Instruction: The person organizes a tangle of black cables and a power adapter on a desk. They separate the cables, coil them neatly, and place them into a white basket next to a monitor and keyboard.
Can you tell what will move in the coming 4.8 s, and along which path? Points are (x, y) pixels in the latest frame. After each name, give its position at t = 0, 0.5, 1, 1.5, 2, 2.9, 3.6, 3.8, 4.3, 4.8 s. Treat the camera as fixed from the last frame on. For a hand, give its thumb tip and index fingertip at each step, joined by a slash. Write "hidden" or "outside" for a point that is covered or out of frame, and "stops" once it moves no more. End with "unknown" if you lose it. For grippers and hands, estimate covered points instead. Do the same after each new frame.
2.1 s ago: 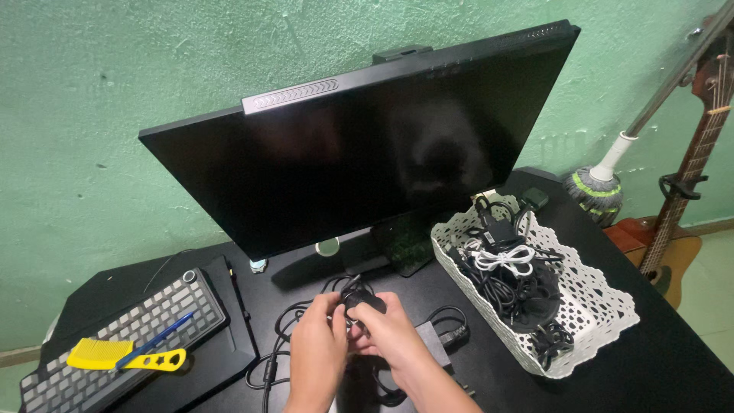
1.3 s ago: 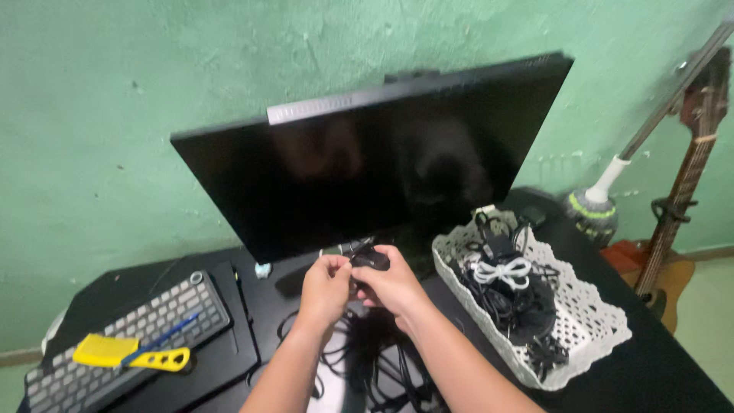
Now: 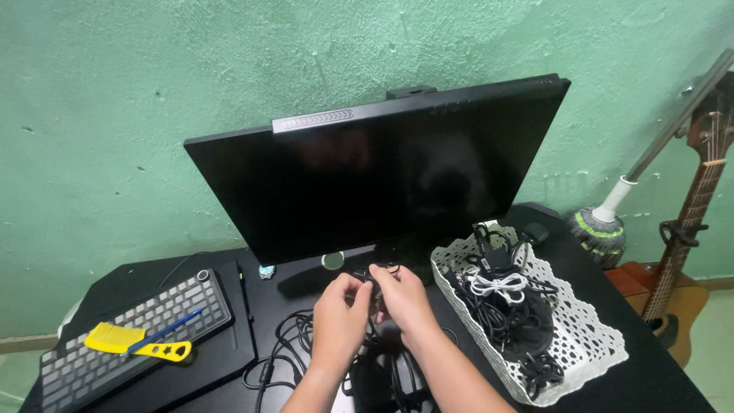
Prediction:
small black plug-in power adapter with thin cord: (372, 288) (378, 294) (376, 295) (370, 300) (377, 305) (371, 322) (364, 326) (364, 325) (367, 332) (372, 323)
left hand: (368, 285)/(364, 296) (369, 295)/(366, 303) (366, 284)/(362, 294) (343, 293)/(354, 298) (362, 303)/(359, 316) (353, 317)/(357, 300) (354, 307)/(350, 284) (351, 309)/(356, 295) (361, 306)/(351, 303) (364, 294)/(349, 303)
right hand: (374, 266)/(374, 279) (384, 270)/(379, 280) (386, 270)/(379, 276) (381, 282)/(369, 277) (385, 288)/(371, 287) (377, 291)/(364, 293) (365, 300)/(360, 298) (366, 300)/(360, 297) (365, 303)/(351, 294) (368, 292)/(355, 284)

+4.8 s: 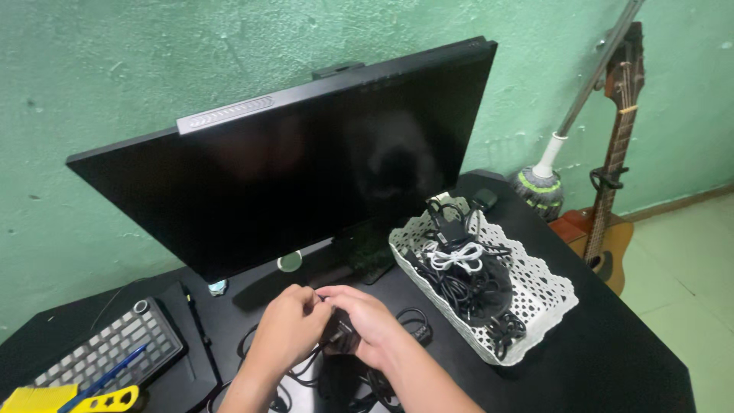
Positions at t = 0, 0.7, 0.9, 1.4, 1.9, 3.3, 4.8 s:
small black plug-in power adapter with thin cord: (341, 333) (357, 320) (358, 339) (400, 278) (393, 272) (359, 301) (466, 175)
left hand: (328, 304)/(313, 316) (299, 305)/(307, 322) (250, 286)/(263, 295) (202, 291)/(217, 306) (228, 301)/(234, 316) (312, 277)/(318, 281) (181, 321)/(182, 359)
right hand: (332, 300)/(317, 294) (349, 291)/(334, 280) (343, 322)/(329, 298) (399, 251)/(393, 250) (391, 244)/(383, 233) (336, 284)/(335, 291) (466, 133)/(462, 148)

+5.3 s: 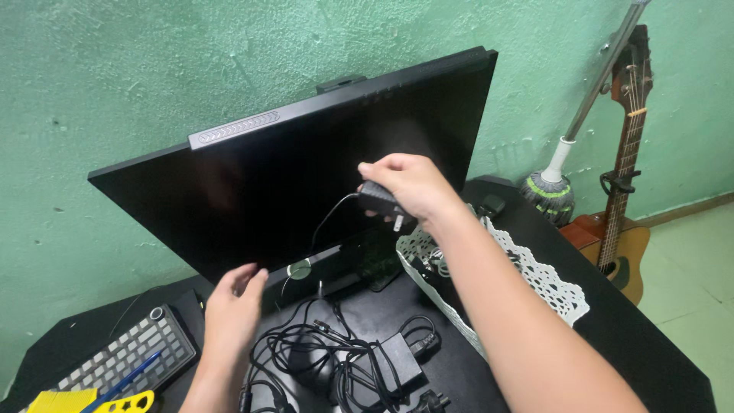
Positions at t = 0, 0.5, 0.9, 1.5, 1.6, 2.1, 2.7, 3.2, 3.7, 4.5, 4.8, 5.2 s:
small black plug-in power adapter with thin cord: (382, 203) (346, 217) (322, 245) (329, 263) (322, 261) (333, 258) (334, 275) (328, 271) (331, 285) (351, 256) (351, 263) (347, 265)
left hand: (263, 268)/(256, 263) (332, 223)/(315, 206) (287, 243)/(302, 257) (290, 261)/(299, 267) (296, 263)/(307, 267) (336, 275)/(328, 284) (316, 244)/(305, 269) (315, 266)/(325, 274) (307, 270)/(314, 275) (338, 284)/(344, 302) (330, 270)/(334, 287) (313, 260)/(321, 273)
right hand: (361, 167)/(363, 180) (324, 187)/(328, 197) (330, 230)/(322, 237) (347, 246)/(316, 251) (343, 249)/(316, 247) (338, 243)/(329, 246) (339, 248)/(336, 260) (335, 252)/(316, 253) (334, 265)/(312, 261) (350, 237)/(357, 246) (351, 242)/(359, 249) (343, 250)/(356, 246)

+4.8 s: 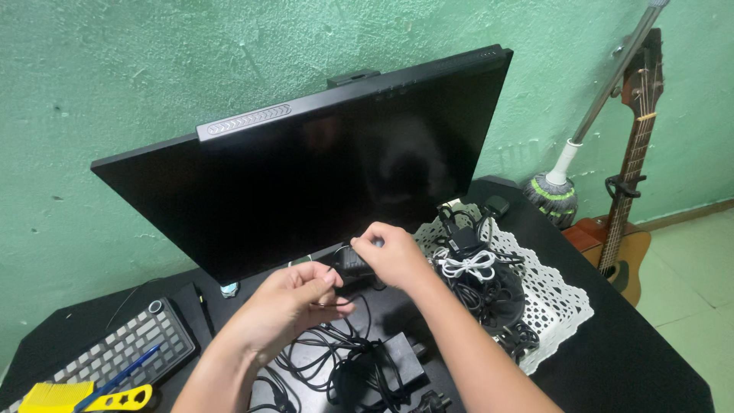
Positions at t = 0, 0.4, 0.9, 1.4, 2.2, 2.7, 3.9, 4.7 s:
small black plug-in power adapter with thin cord: (354, 263) (350, 265) (344, 303) (346, 262) (349, 270) (339, 296) (350, 290) (337, 281)
left hand: (333, 270)/(337, 287) (316, 260)/(324, 273) (302, 264)/(309, 275) (345, 291)/(354, 302) (352, 305)/(347, 321) (317, 269)/(317, 286) (342, 302)/(336, 322) (324, 288)/(321, 299)
right hand: (354, 241)/(362, 249) (347, 249)/(360, 246) (332, 284)/(341, 292) (351, 235)/(353, 251) (347, 247)/(353, 261) (332, 271)/(340, 282) (340, 269)/(348, 277) (345, 253)/(343, 271)

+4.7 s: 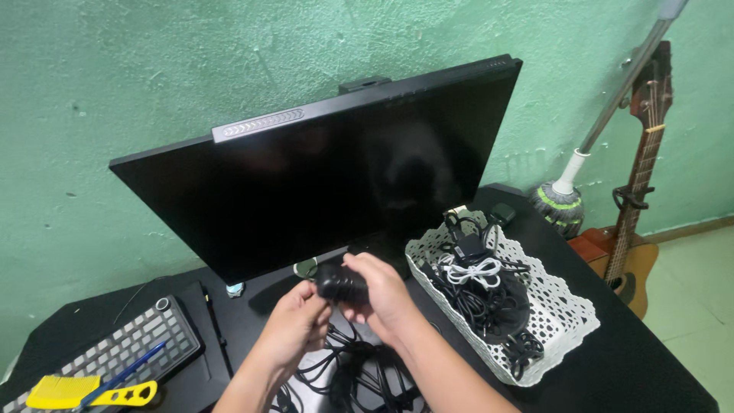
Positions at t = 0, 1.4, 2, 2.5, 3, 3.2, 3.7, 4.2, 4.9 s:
small black plug-in power adapter with thin cord: (342, 283) (344, 291) (348, 297) (345, 302) (350, 312) (349, 314) (350, 311) (348, 293) (346, 303)
left hand: (328, 290)/(325, 301) (330, 286)/(345, 301) (342, 303)/(339, 296) (333, 298)/(327, 292) (340, 309)/(330, 304) (334, 307)/(323, 307) (334, 304)/(326, 304) (332, 287)/(325, 285) (337, 295)/(329, 301)
right hand: (350, 255)/(348, 273) (350, 269)/(349, 284) (360, 272)/(343, 295) (354, 274)/(335, 303) (356, 281)/(341, 311) (353, 289)/(332, 309) (353, 287)/(335, 284) (344, 287)/(336, 273) (349, 285)/(342, 283)

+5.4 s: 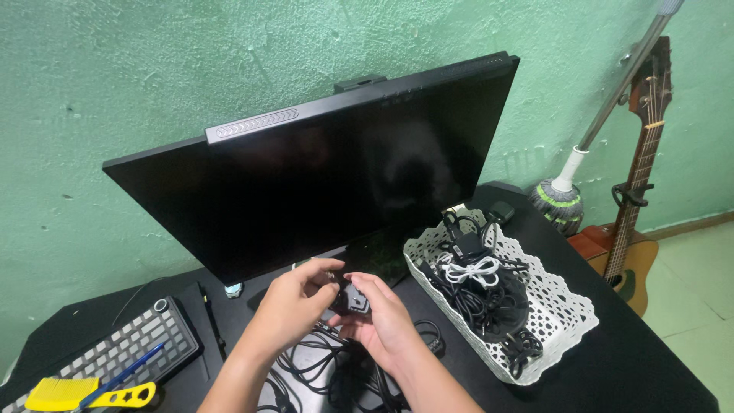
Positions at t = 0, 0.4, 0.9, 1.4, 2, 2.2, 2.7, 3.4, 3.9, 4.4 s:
small black plug-in power adapter with thin cord: (347, 297) (345, 302) (338, 299) (349, 276) (350, 275) (348, 281) (343, 294) (350, 294) (348, 305) (352, 300)
left hand: (334, 286)/(339, 266) (339, 281)/(341, 264) (326, 275)/(318, 266) (339, 266)/(335, 254) (316, 268)/(319, 260) (316, 272)/(322, 263) (317, 283)/(322, 275) (339, 283)/(338, 280) (336, 287)/(334, 287) (342, 285)/(336, 276)
right hand: (360, 277)/(345, 278) (353, 282)/(338, 282) (346, 286)/(338, 281) (355, 272)/(354, 259) (365, 264)/(356, 255) (364, 265)/(351, 257) (354, 280)/(340, 278) (355, 274)/(346, 275) (353, 289)/(344, 280) (360, 284)/(354, 273)

